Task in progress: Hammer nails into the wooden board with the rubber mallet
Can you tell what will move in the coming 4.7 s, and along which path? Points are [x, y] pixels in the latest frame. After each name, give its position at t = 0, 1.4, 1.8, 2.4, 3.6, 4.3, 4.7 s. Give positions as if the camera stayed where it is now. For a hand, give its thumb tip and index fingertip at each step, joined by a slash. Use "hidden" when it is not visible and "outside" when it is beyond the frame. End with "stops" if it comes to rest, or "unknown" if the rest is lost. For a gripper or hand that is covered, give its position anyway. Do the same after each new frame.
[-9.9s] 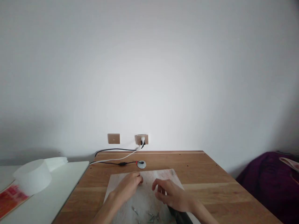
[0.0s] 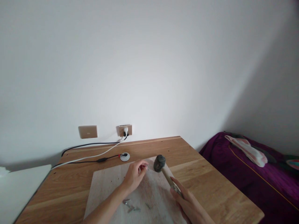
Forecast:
small metal nail: [147, 167] [157, 162] [156, 164] [156, 166] stops
left hand: [147, 167]/[150, 166] [155, 164]/[157, 164] [155, 166]/[157, 166] [154, 168]/[157, 168] [154, 168]/[158, 165] [155, 168]/[155, 168] [154, 168]/[155, 168]
right hand: [172, 187]/[168, 177] [174, 186]/[173, 182] stops

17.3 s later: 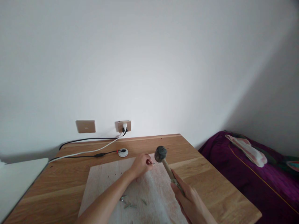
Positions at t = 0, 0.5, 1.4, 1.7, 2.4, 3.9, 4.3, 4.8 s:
rubber mallet with wooden handle: [165, 162] [164, 166] [164, 166] [163, 164] [165, 164] [168, 176] stops
left hand: [151, 165]/[153, 166] [150, 165]/[153, 166] [150, 165]/[153, 166] [151, 165]/[153, 166] [150, 165]/[153, 165] [150, 166]/[152, 166] [149, 161]/[151, 162] [143, 201]/[144, 201]
right hand: [171, 180]/[169, 171] [169, 181]/[168, 173] [169, 182]/[167, 173] [169, 181]/[168, 172] [170, 182]/[170, 173] [176, 201]/[173, 187] [171, 201]/[168, 206] [170, 202]/[169, 206]

